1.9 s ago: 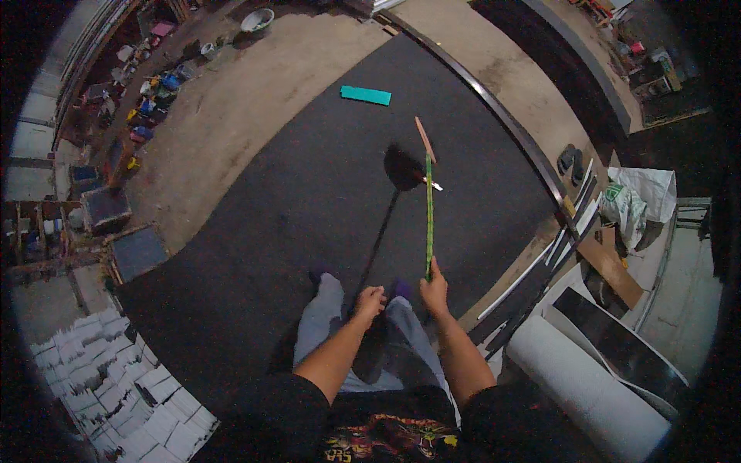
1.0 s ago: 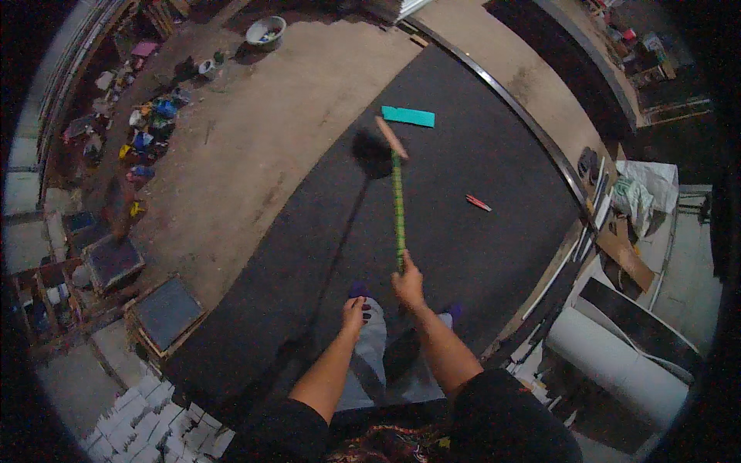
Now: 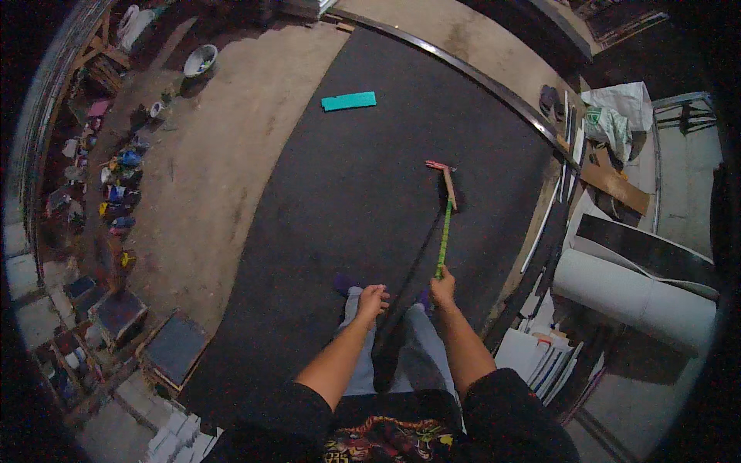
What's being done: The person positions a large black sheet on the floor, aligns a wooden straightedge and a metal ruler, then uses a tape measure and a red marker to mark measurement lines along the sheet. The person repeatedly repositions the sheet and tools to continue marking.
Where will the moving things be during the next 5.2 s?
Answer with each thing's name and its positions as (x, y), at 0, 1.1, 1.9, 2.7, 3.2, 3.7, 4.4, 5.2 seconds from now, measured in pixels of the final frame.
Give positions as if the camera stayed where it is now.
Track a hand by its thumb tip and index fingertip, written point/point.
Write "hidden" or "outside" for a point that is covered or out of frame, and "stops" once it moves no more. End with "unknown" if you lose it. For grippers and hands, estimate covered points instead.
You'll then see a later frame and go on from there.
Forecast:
broom with green handle: (446, 229) (314, 264) (433, 209) (623, 201) (642, 179) (668, 205) (681, 233) (666, 228)
left hand: (380, 287)/(383, 287) (313, 318)/(323, 315) (445, 247)/(445, 252) (607, 211)/(606, 224) (628, 186)/(618, 179) (648, 209)/(642, 203) (665, 240)/(658, 236) (671, 231)/(666, 227)
right hand: (431, 281)/(441, 263) (313, 319)/(316, 313) (472, 286)/(462, 261) (623, 229)/(623, 225) (649, 194)/(648, 195) (667, 215)/(665, 218) (683, 241)/(678, 248) (667, 233)/(667, 238)

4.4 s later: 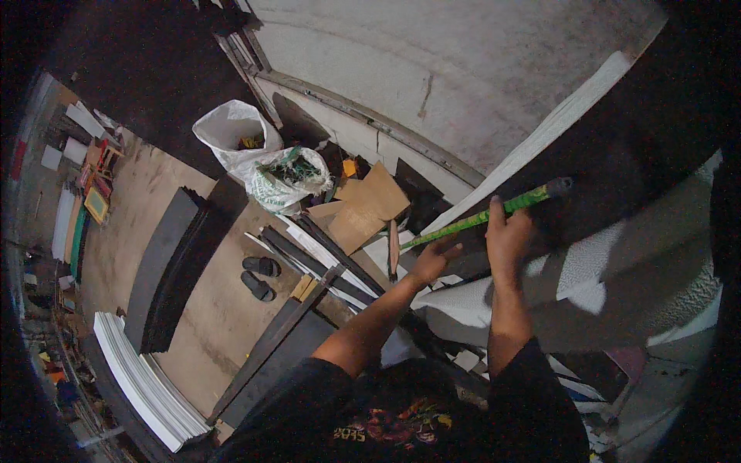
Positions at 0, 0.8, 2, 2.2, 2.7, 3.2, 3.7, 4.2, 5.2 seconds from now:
broom with green handle: (463, 223) (447, 164) (429, 141) stops
red utility knife: (321, 421) (321, 421) (321, 421) (321, 421) (321, 421) (321, 421) (323, 409) (280, 423) (255, 356)
long dark metal straightedge: (272, 338) (272, 338) (272, 338) (272, 338) (272, 338) (272, 338) (272, 338) (272, 338) (275, 367)
left hand: (462, 247)/(452, 232) (454, 193)/(443, 181) (301, 355)/(303, 348) (293, 410)/(294, 405) (303, 443)/(303, 440) (332, 421)/(333, 420) (325, 422)/(326, 420) (297, 434)/(297, 433) (245, 371)/(240, 368)
right hand: (492, 199)/(501, 210) (460, 138)/(471, 136) (303, 341)/(300, 328) (291, 392)/(286, 383) (292, 441)/(286, 436) (325, 418)/(325, 419) (331, 403)/(332, 405) (283, 419)/(280, 418) (263, 352)/(260, 348)

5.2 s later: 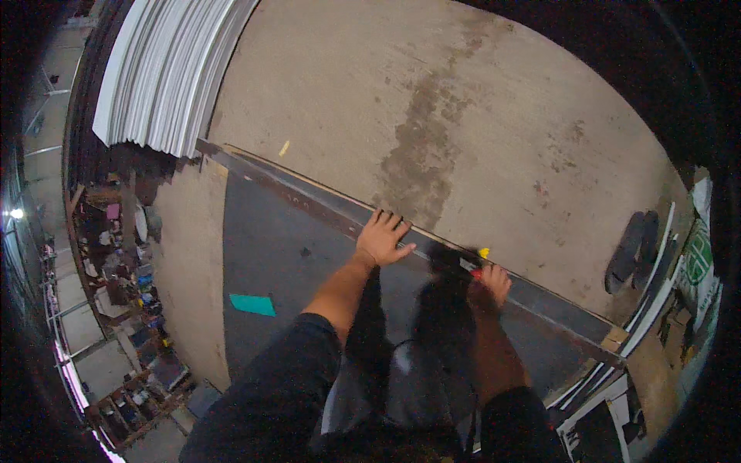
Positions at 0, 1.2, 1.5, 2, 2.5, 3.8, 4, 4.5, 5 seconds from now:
red utility knife: (474, 272) (487, 299) (504, 311) (507, 310) (518, 321) (519, 326) (523, 319) stops
long dark metal straightedge: (411, 251) (456, 274) (463, 280) (469, 275) (450, 262) (458, 276) (460, 278) stops
left hand: (412, 245)/(408, 221) (399, 262)/(417, 231) (398, 263)/(417, 233) (402, 265)/(416, 237) (417, 275)/(433, 248) (407, 277)/(422, 250) (392, 273)/(406, 245) (390, 270)/(404, 242) (394, 277)/(407, 247)
right hand: (479, 277)/(486, 265) (474, 300)/(503, 276) (495, 314)/(521, 286) (501, 315)/(515, 290) (517, 323)/(531, 299) (517, 327)/(536, 301) stops

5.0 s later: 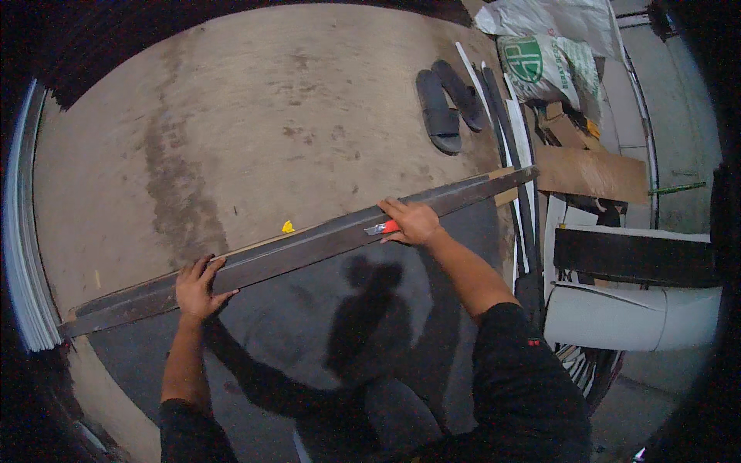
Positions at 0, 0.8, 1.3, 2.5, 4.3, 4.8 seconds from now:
red utility knife: (386, 228) (404, 220) (258, 243) (357, 216) (361, 210) (352, 208)
long dark metal straightedge: (303, 251) (264, 264) (229, 275) (236, 285) (273, 265) (280, 257)
left hand: (236, 294)/(221, 258) (234, 262)/(221, 256) (217, 262)/(206, 256) (196, 319)/(173, 286) (209, 307)/(187, 269) (196, 302)/(178, 267)
right hand: (386, 242)/(381, 203) (405, 241)/(397, 198) (263, 242)/(263, 224) (359, 223)/(363, 215) (364, 215)/(370, 211) (356, 209)/(362, 205)

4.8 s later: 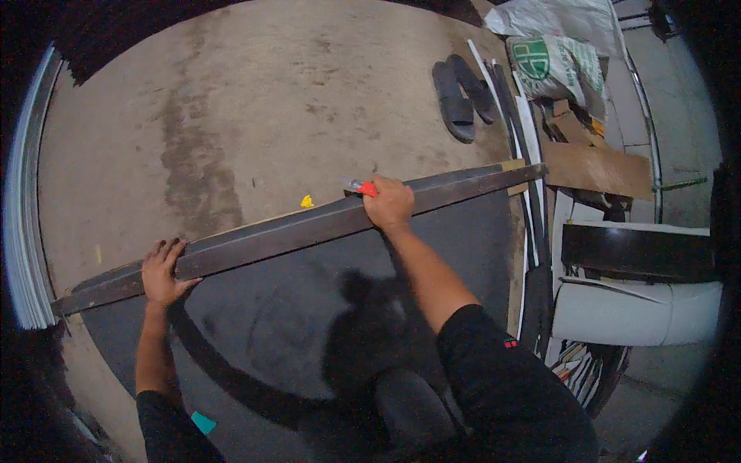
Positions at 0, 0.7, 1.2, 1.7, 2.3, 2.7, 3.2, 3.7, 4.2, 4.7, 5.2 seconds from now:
red utility knife: (365, 189) (378, 191) (323, 211) (243, 226) (245, 234) (254, 231) (197, 239) (189, 242) (182, 238) (86, 286) (86, 289)
long dark metal straightedge: (289, 235) (268, 247) (242, 253) (233, 255) (249, 256) (242, 255) (178, 265) (164, 271) (151, 281) (117, 290) (119, 295)
left hand: (197, 281)/(181, 242) (208, 276)/(190, 243) (195, 252)/(191, 250) (192, 253)/(189, 250) (120, 272)/(122, 279) (122, 271)/(122, 277) (136, 265)/(135, 269) (93, 272)/(80, 282) (80, 300)/(88, 313) stops
right hand: (369, 190)/(375, 186) (378, 192)/(384, 185) (327, 214)/(327, 202) (247, 230)/(252, 215) (254, 236)/(257, 223) (260, 236)/(263, 222) (201, 248)/(202, 234) (191, 248)/(194, 237) (184, 245)/(184, 233) (94, 288)/(86, 276) (89, 288)/(93, 284)

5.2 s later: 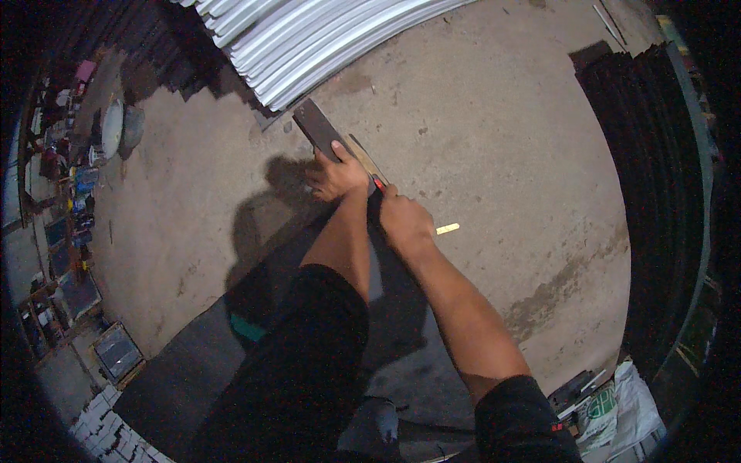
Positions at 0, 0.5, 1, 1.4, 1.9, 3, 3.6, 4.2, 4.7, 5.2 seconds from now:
red utility knife: (380, 184) (377, 181) (389, 206) (422, 248) (454, 299) (500, 376) (495, 367) (488, 363) stops
long dark metal straightedge: (376, 214) (365, 197) (370, 209) (403, 250) (430, 294) (446, 338) (481, 359) (472, 361) (468, 355) (467, 356)
left hand: (335, 144)/(317, 150) (333, 141)/(316, 147) (324, 141)/(310, 155) (327, 138)/(311, 149) (319, 133)/(303, 146) (327, 113)/(309, 114) (495, 328)/(490, 316) (485, 325)/(475, 316) stops
right hand: (392, 203)/(395, 200) (385, 198)/(388, 194) (399, 222)/(403, 217) (432, 266)/(435, 260) (464, 321)/(467, 312) (505, 389)/(508, 378) (498, 378)/(498, 373) (489, 373)/(488, 373) (487, 365)/(487, 366) (485, 366)/(487, 365)

